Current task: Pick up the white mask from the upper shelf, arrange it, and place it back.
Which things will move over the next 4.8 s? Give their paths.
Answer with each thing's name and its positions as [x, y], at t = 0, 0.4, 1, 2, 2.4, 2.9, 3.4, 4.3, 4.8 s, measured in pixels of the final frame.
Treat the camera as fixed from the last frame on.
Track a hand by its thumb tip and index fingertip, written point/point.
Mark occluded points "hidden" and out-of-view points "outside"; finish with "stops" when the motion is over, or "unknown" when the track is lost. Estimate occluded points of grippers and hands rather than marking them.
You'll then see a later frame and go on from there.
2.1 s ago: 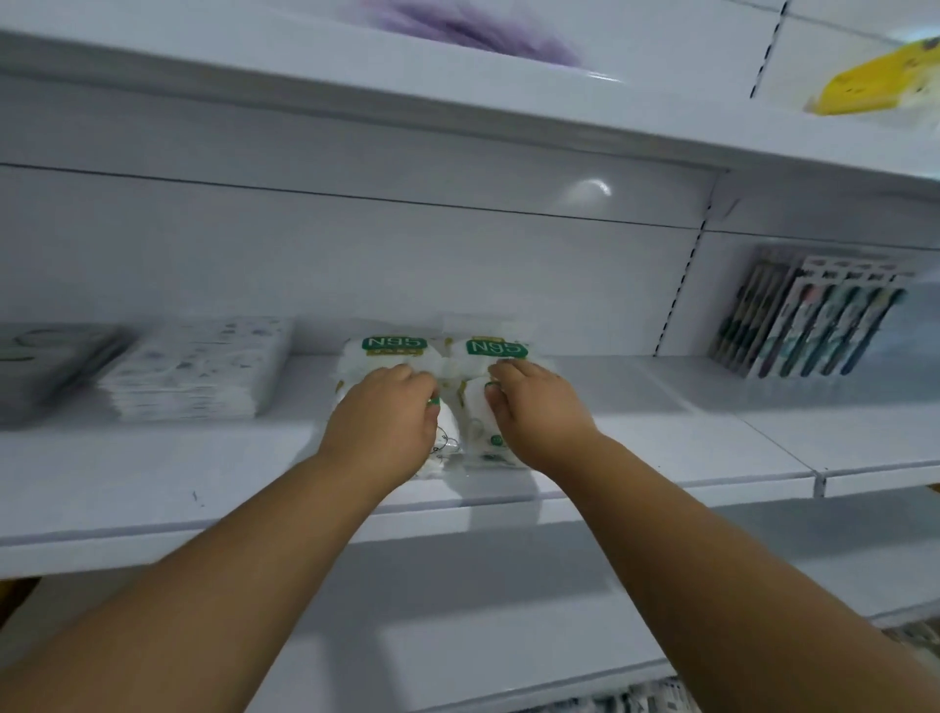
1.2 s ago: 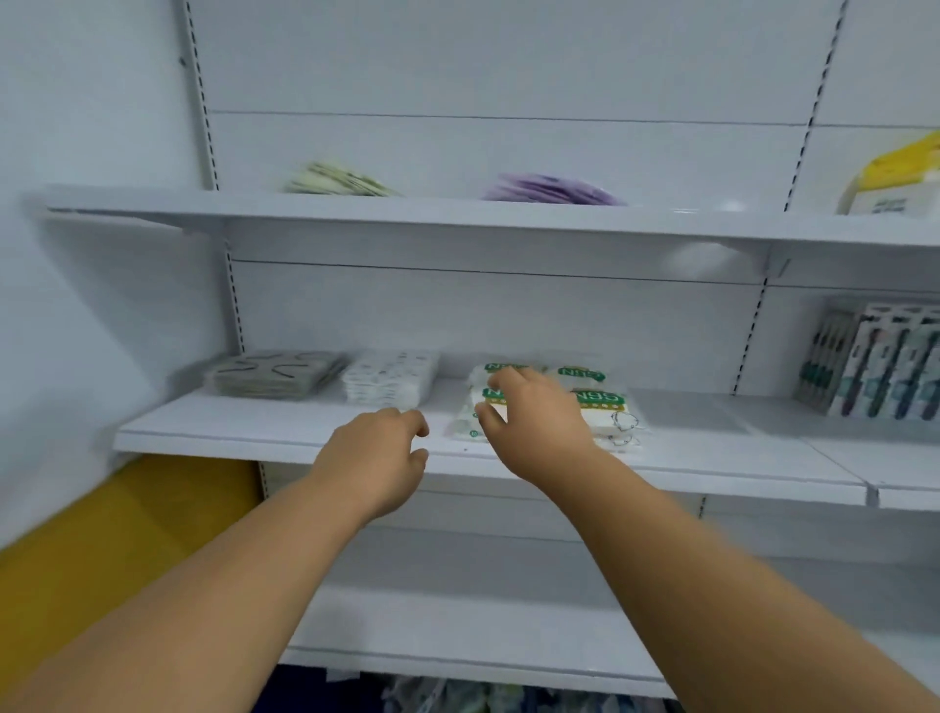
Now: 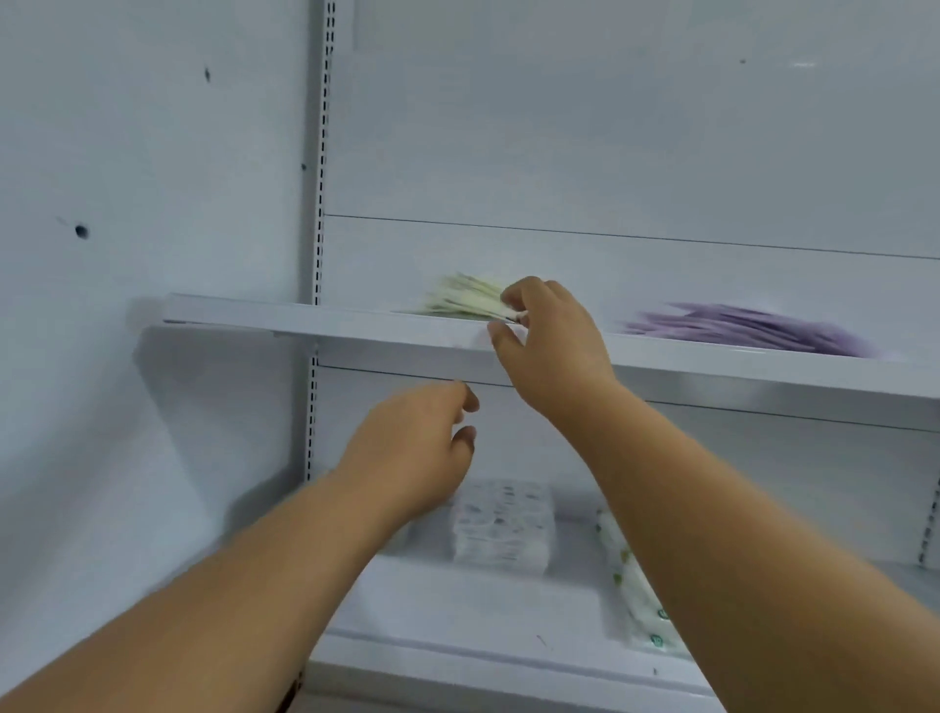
bunch of wrapped white masks with black ear loops: [470, 293] [470, 293] [472, 278] [472, 230] [468, 221] [422, 181] [429, 198] [352, 249] [344, 236]
left hand: [470, 417]/[475, 393] [444, 341]/[455, 332] [450, 305]/[449, 319] [452, 241]/[460, 245] [455, 237]/[444, 227] [409, 205]/[398, 191] [406, 222]/[406, 209] [318, 189]/[324, 218] [311, 187]/[314, 200]
right hand: [496, 320]/[505, 296] [474, 277]/[489, 253] [501, 270]/[502, 282] [447, 251]/[444, 246] [520, 222]/[534, 251] [491, 279]/[486, 284] [435, 192]/[453, 210] [321, 214]/[338, 218] [313, 209]/[347, 209]

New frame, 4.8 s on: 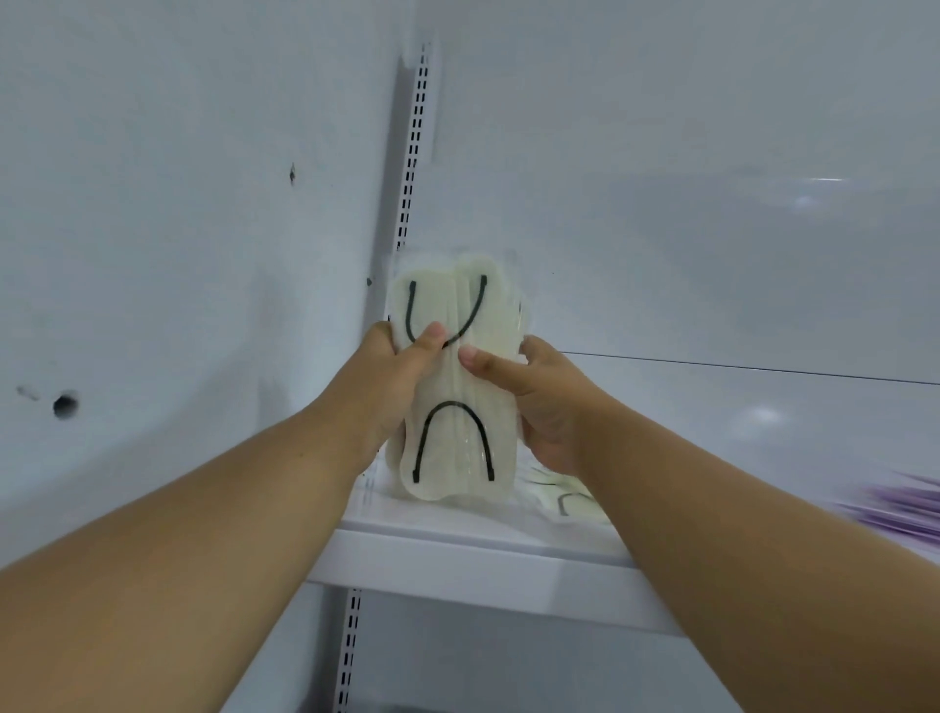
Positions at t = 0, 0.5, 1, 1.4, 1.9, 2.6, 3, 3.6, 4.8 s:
bunch of wrapped white masks with black ear loops: [455, 379] [445, 373] [404, 336] [443, 353] [441, 416] [416, 411] [474, 428] [462, 440] [461, 442]
left hand: [439, 318]/[432, 335] [434, 350]/[424, 351] [400, 342]/[400, 335] [397, 338]/[367, 312] [371, 394]/[356, 375] [349, 408]/[352, 377] [418, 414]/[412, 403] [388, 450]/[395, 429] [379, 435]/[373, 428]
right hand: [451, 354]/[471, 345] [439, 408]/[440, 396] [462, 386]/[469, 377] [515, 375]/[531, 353] [511, 409]/[522, 380] [487, 427]/[485, 429] [538, 443]/[552, 450] [536, 442]/[538, 423] [549, 455]/[555, 416]

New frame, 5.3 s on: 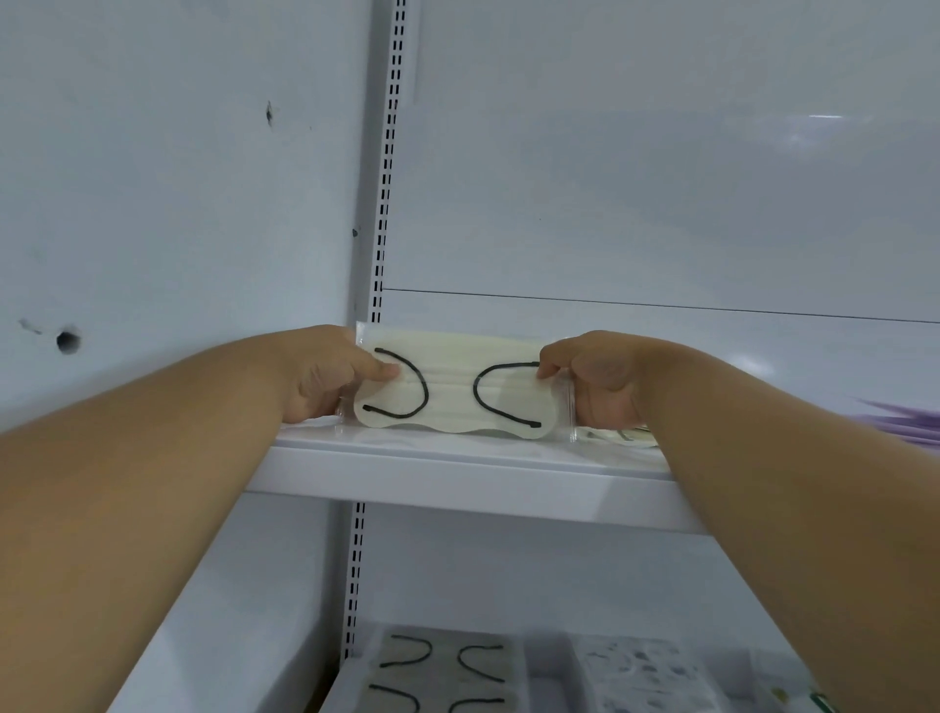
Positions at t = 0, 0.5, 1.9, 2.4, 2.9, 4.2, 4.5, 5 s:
bunch of wrapped white masks with black ear loops: [458, 384] [448, 380] [452, 400] [458, 418] [489, 418] stops
bunch of wrapped white masks with black ear loops: [617, 435] [617, 435] [617, 435] [617, 435] [617, 435] [617, 435] [662, 419] [647, 343]
left hand: [396, 380]/[399, 374] [357, 389]/[367, 372] [363, 370]/[387, 371] [383, 385]/[403, 392] [396, 376]/[410, 379] [554, 379]/[570, 391] [581, 407]/[606, 420] [636, 269]/[632, 334]
right hand: [543, 386]/[535, 380] [550, 404]/[533, 392] [534, 376]/[501, 378] unknown

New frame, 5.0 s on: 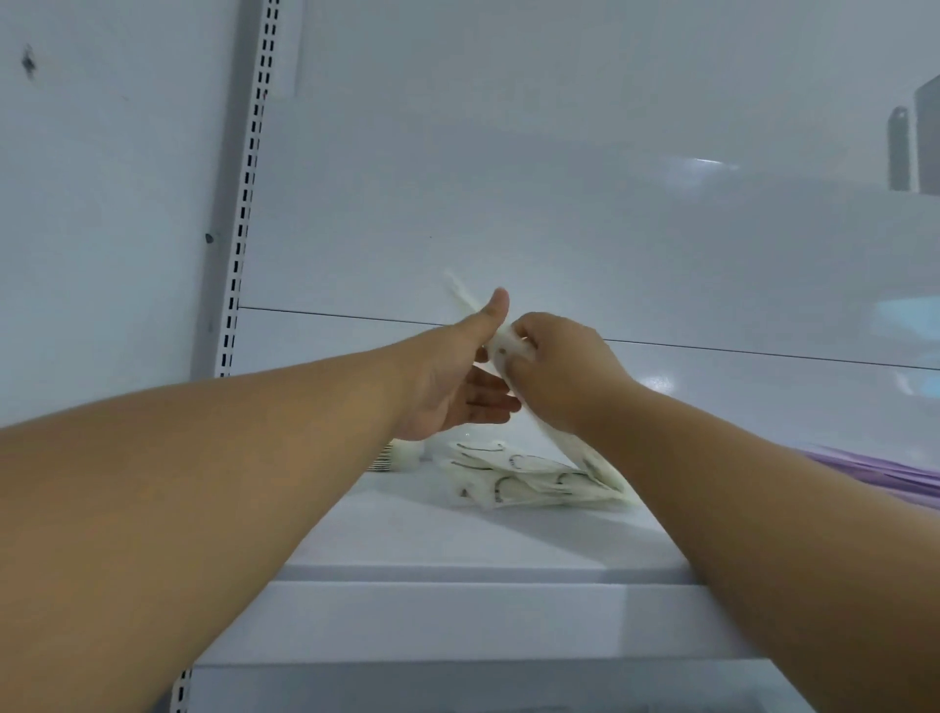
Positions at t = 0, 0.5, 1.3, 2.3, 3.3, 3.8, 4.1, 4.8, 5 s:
bunch of wrapped white masks with black ear loops: [532, 379] [486, 348] [406, 266] [349, 367] [357, 355] [320, 377] [305, 421] [310, 423] [316, 416]
left hand: [513, 296]/[516, 369] [460, 348]/[459, 331] [386, 244]/[335, 213] [345, 264]/[292, 257] [354, 285]/[298, 279] [201, 388]/[213, 357] [196, 424]/[204, 355] [152, 430]/[170, 405] [122, 442]/[150, 422]
right hand: [510, 348]/[511, 364] [544, 343]/[544, 319] [413, 269]/[425, 271] [323, 306]/[359, 307] [353, 325]/[361, 294] [397, 301]/[463, 299] [340, 417]/[372, 382] [395, 416]/[388, 405] [403, 421]/[392, 405]

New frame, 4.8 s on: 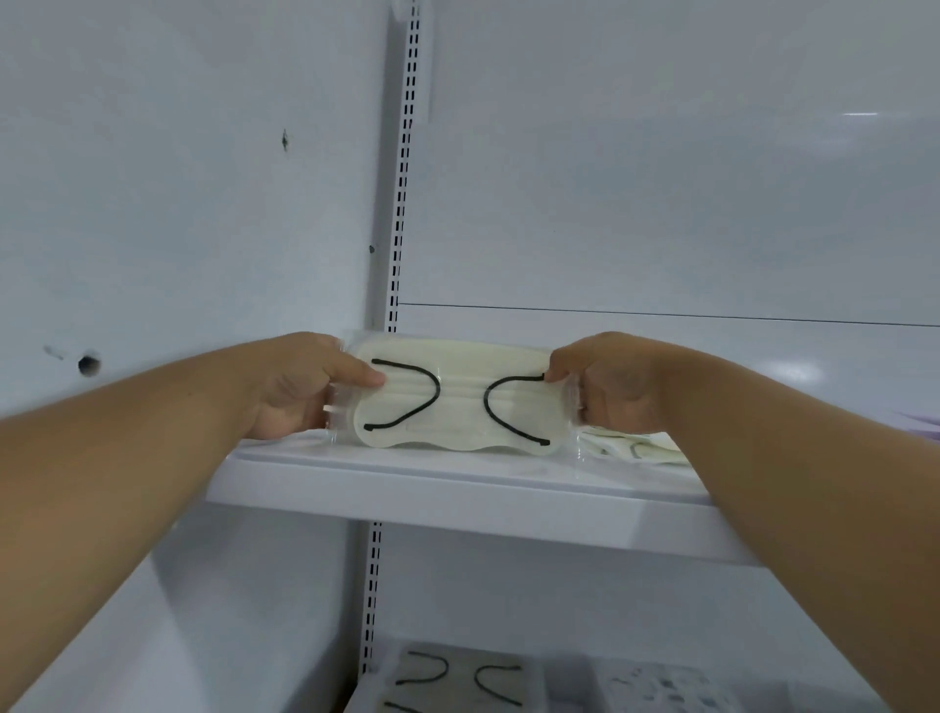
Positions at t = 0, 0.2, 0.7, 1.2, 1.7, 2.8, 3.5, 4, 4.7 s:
bunch of wrapped white masks with black ear loops: [458, 397] [461, 391] [458, 392] [457, 375] [471, 379] [508, 439] stops
bunch of wrapped white masks with black ear loops: [634, 447] [634, 447] [634, 447] [634, 447] [634, 447] [634, 447] [634, 447] [693, 425] [691, 434]
left hand: [383, 392]/[382, 377] [360, 401]/[369, 389] [357, 400]/[368, 399] [359, 389]/[365, 373] [369, 368]/[405, 363] [446, 399]/[461, 394] [582, 383]/[601, 394] [630, 384]/[619, 398] [656, 392]/[618, 402]
right hand: [546, 385]/[541, 377] [551, 390]/[541, 377] [555, 413]/[531, 404] [556, 394]/[547, 383] [575, 369]/[544, 379] [517, 395]/[508, 394] [632, 434]/[656, 406] [693, 431]/[690, 411] [712, 360]/[702, 384]

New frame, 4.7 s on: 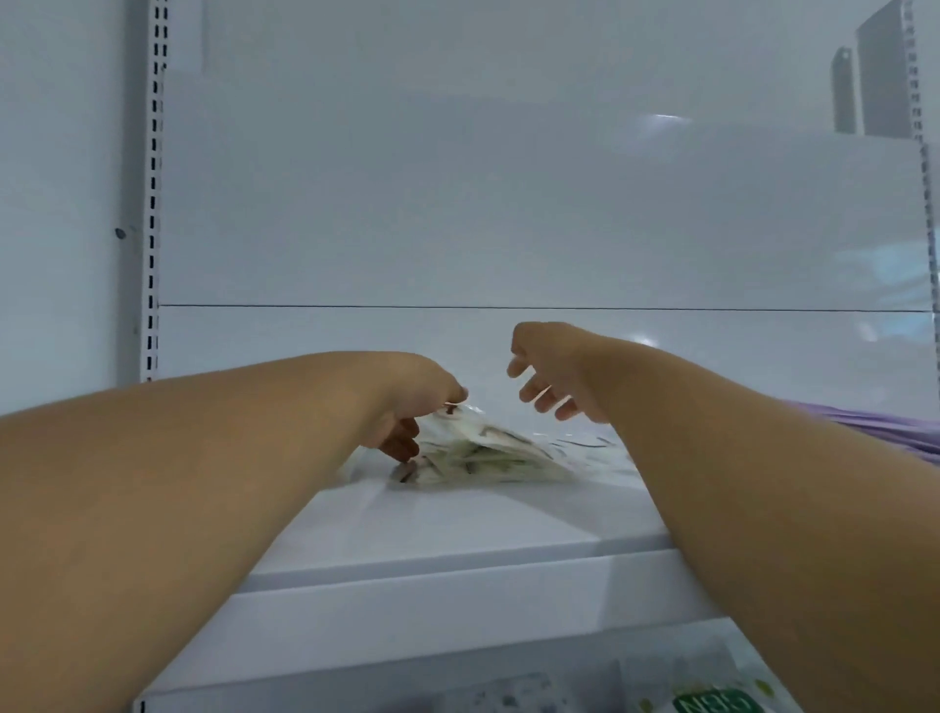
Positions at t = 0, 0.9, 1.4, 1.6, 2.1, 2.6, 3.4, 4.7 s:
bunch of wrapped white masks with black ear loops: [482, 450] [469, 393] [463, 331] [476, 338] [480, 364] [455, 325] [403, 313] [353, 425]
left hand: [467, 396]/[435, 409] [447, 383]/[426, 329] [460, 329]/[420, 290] [478, 335]/[438, 302] [492, 308]/[442, 288] [468, 280]/[422, 268] [363, 296]/[337, 287] [184, 424]/[196, 436]
right hand: [518, 357]/[514, 383] [529, 370]/[547, 386] [495, 307]/[511, 331] [478, 287]/[522, 297] [477, 270]/[520, 278] [470, 341]/[460, 318] [507, 378]/[522, 365] [508, 423]/[482, 428]

